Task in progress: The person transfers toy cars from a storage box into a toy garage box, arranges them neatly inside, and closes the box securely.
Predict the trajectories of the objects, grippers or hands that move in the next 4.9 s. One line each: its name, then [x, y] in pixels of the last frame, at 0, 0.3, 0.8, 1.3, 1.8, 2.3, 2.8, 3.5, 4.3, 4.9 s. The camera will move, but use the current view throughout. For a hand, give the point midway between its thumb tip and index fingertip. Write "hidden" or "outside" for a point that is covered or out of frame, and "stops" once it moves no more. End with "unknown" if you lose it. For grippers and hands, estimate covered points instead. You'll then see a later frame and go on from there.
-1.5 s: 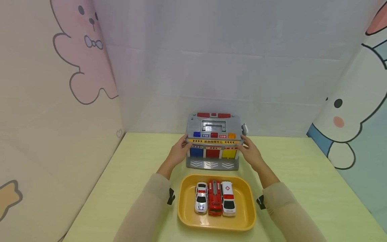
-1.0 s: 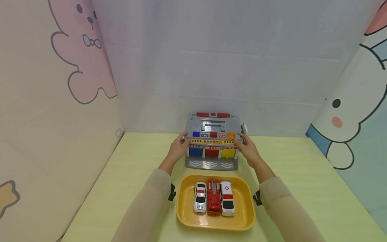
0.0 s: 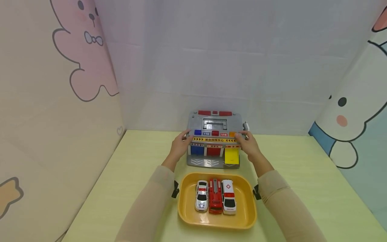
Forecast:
right hand: [237, 133] [237, 132] [237, 133] [240, 137] [240, 142] [240, 147] [233, 159] [228, 172] [229, 189] [226, 192]

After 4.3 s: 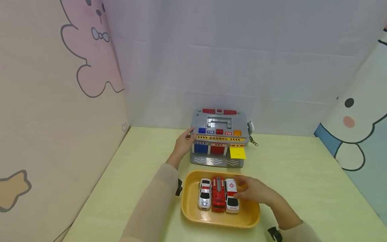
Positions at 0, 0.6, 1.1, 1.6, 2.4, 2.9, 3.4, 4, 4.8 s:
white toy ambulance: [232, 196] [231, 195] [231, 198] [231, 197] [230, 193] [232, 193] [235, 190] [241, 186] [249, 177]
right hand: [232, 188] [229, 191] [229, 193] [228, 191] [228, 187] [229, 187] [233, 184] [240, 179] [249, 170]

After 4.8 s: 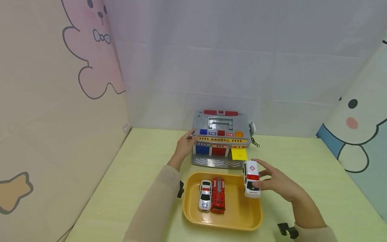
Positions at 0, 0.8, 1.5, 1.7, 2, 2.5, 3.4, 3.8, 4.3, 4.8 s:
white toy ambulance: [252, 179] [257, 173] [259, 168] [259, 167] [259, 166] [257, 165] [248, 167] [245, 167] [241, 168] [238, 168]
right hand: [252, 172] [258, 167] [260, 162] [260, 161] [260, 160] [258, 160] [248, 162] [245, 163] [242, 163] [240, 163]

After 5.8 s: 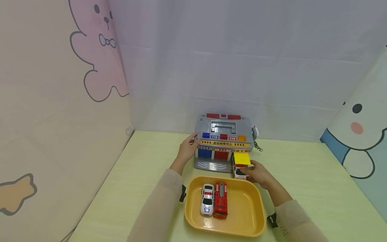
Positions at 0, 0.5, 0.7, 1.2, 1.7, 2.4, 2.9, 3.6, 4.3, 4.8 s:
right hand: [242, 166] [242, 165] [243, 165] [242, 169] [242, 169] [244, 167] [251, 153] [241, 153] [238, 152] [237, 152]

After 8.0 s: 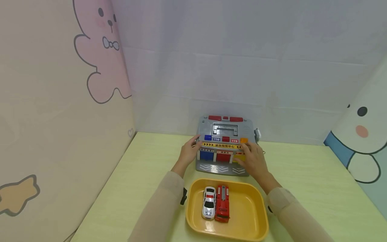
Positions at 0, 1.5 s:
right hand: [236, 153] [229, 140]

